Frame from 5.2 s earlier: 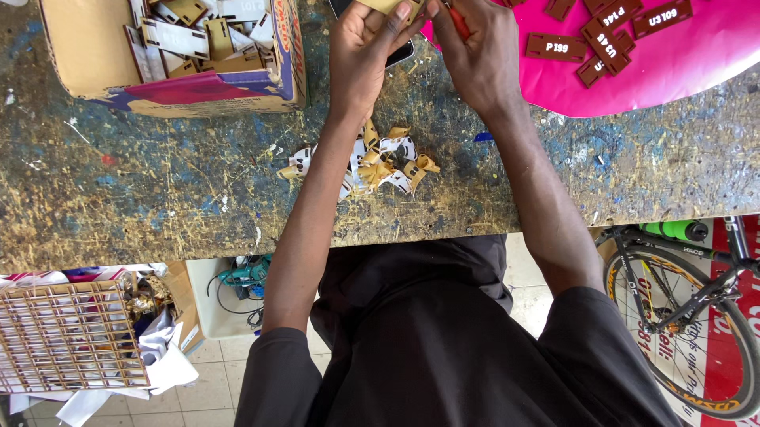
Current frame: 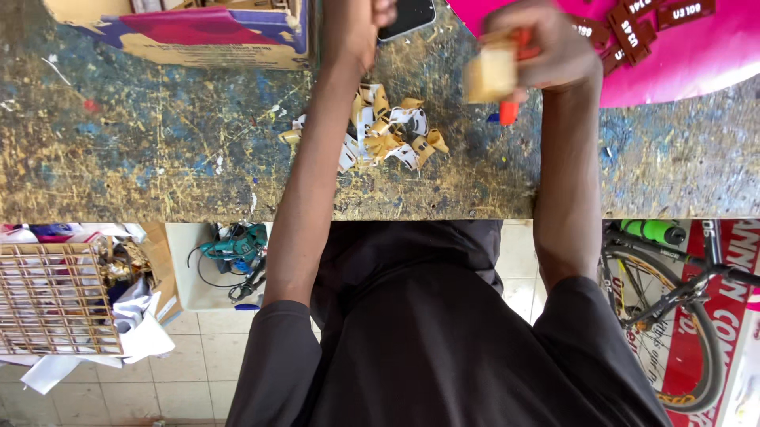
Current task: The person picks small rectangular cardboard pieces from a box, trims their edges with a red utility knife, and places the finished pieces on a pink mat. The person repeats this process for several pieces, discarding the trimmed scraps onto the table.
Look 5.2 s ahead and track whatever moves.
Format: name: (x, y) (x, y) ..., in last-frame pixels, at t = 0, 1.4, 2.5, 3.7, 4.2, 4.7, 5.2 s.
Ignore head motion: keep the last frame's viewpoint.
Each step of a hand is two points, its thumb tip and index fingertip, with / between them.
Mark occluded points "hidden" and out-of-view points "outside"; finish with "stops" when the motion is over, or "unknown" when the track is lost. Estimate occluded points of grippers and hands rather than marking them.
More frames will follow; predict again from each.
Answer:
red utility knife: (512, 83) (485, 59) outside outside outside outside outside
tan backing paper strip: (490, 74) (409, 70) stops
right hand: (496, 84)/(488, 69) outside outside outside outside outside outside

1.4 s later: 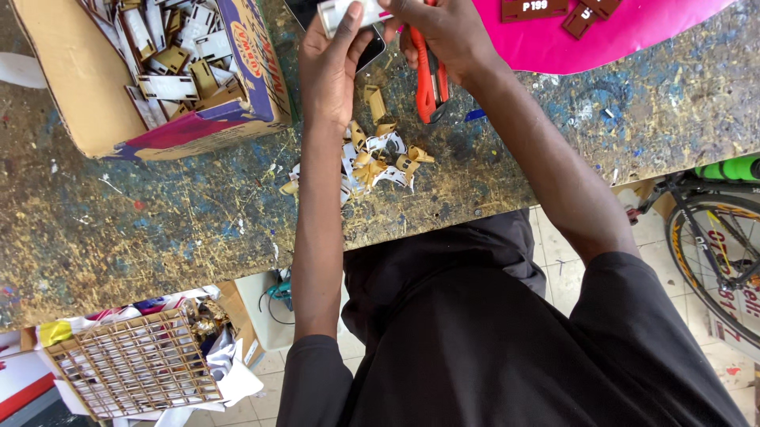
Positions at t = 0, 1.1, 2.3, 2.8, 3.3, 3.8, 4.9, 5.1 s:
red utility knife: (427, 77) (403, 20) (395, 3) (397, 0) (409, 15) (421, 6) (428, 2) (409, 14)
brown rectangular tag marked U3 199: (354, 12) (326, 13) outside outside (350, 7) outside outside (368, 5)
left hand: (359, 18)/outside (339, 19)/outside (346, 11)/outside outside outside outside outside outside
right hand: (386, 1)/(385, 12) (379, 8)/outside (364, 5)/(378, 25) (374, 0)/(382, 23) (382, 5)/(395, 4) outside outside (388, 24)/(397, 8)

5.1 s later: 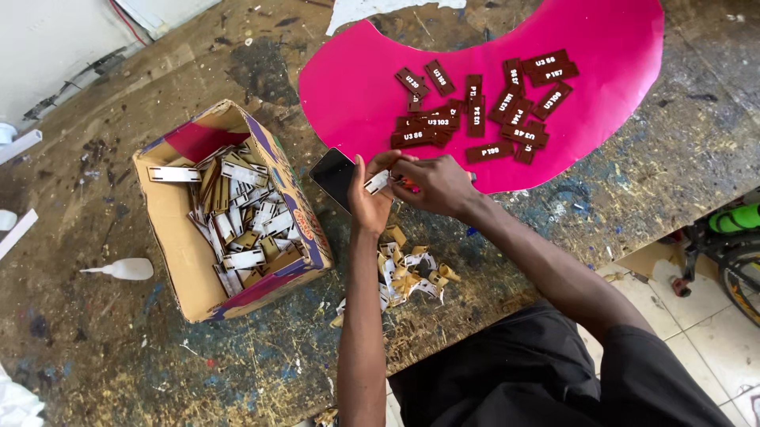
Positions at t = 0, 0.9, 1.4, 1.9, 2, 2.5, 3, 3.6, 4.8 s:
red utility knife: (407, 183) (412, 206) (403, 213) (409, 195) (407, 195) (412, 194) (437, 169) (425, 192) (416, 216)
brown rectangular tag marked U3 199: (379, 181) (357, 176) (372, 174) (384, 177) (386, 176) (384, 180) (384, 181) (363, 173) (378, 177)
left hand: (354, 157)/(395, 148) (312, 161)/(361, 156) (318, 160)/(382, 157) (354, 161)/(403, 160) (357, 159)/(403, 159) (347, 154)/(403, 159) (354, 158)/(402, 161) (326, 156)/(371, 138) (330, 165)/(394, 148)
right hand: (394, 190)/(398, 180) (394, 207)/(394, 204) (386, 226)/(387, 214) (386, 190)/(382, 184) (387, 190)/(384, 186) (392, 188)/(388, 187) (404, 161)/(404, 161) (402, 199)/(402, 178) (395, 172)/(390, 184)

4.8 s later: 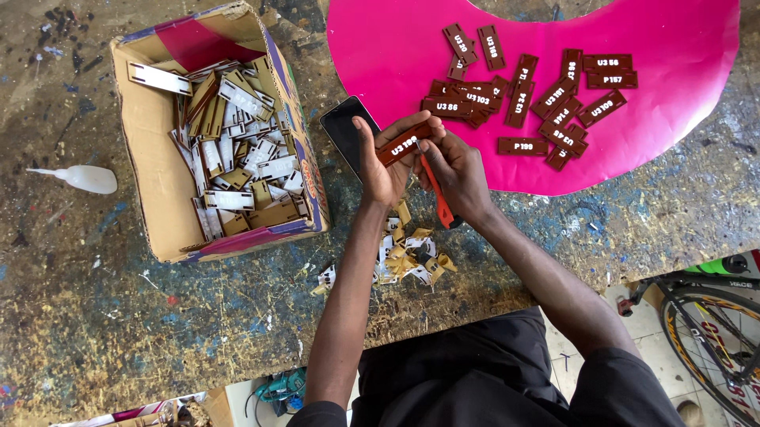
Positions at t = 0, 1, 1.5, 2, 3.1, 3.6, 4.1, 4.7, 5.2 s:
left hand: (352, 120)/(427, 113) (351, 120)/(427, 111) (355, 124)/(429, 115) (373, 121)/(428, 112) (367, 121)/(428, 113) stops

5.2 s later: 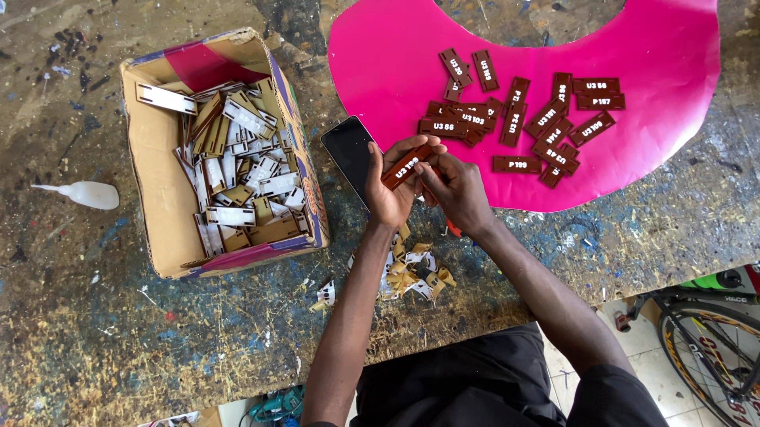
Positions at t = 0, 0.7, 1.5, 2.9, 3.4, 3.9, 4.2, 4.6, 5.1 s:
right hand: (420, 165)/(419, 177) (421, 165)/(420, 183) (421, 167)/(416, 180) (424, 165)/(432, 165) stops

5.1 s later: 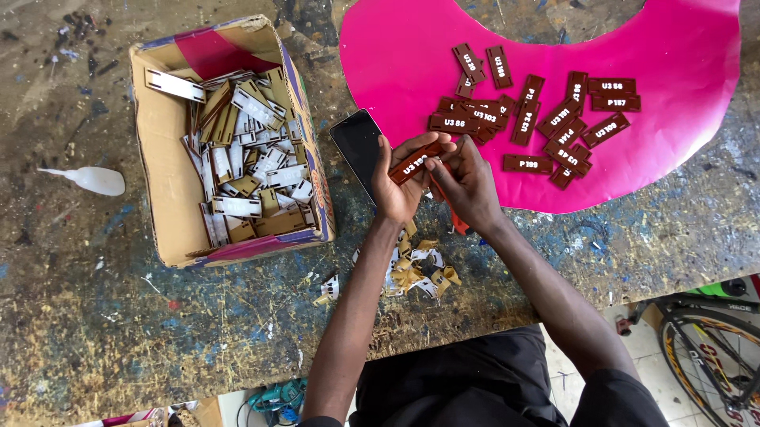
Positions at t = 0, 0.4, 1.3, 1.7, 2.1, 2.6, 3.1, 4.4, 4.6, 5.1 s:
red utility knife: (451, 209) (453, 210) (455, 214) (453, 212) (451, 209) (452, 210) (450, 210) (440, 180) (435, 195) (434, 199)
brown rectangular tag marked U3 199: (416, 164) (413, 162) (415, 162) (418, 163) (418, 161) (417, 163) (418, 162) (395, 160) (381, 156) (383, 154)
left hand: (378, 135)/(436, 131) (375, 135)/(432, 130) (377, 133)/(437, 130) (378, 135)/(438, 128) (382, 136)/(434, 129) (378, 137)/(434, 130) (379, 135)/(437, 128) (358, 135)/(410, 124) (344, 130)/(400, 120) (348, 125)/(404, 126)
right hand: (431, 162)/(440, 163) (435, 162)/(442, 164) (428, 162)/(435, 165) (430, 159)/(437, 165) (429, 159)/(433, 165) (430, 159)/(433, 165) (431, 158)/(435, 165) (421, 179)/(416, 153) (412, 191)/(408, 179) (408, 207)/(403, 177)

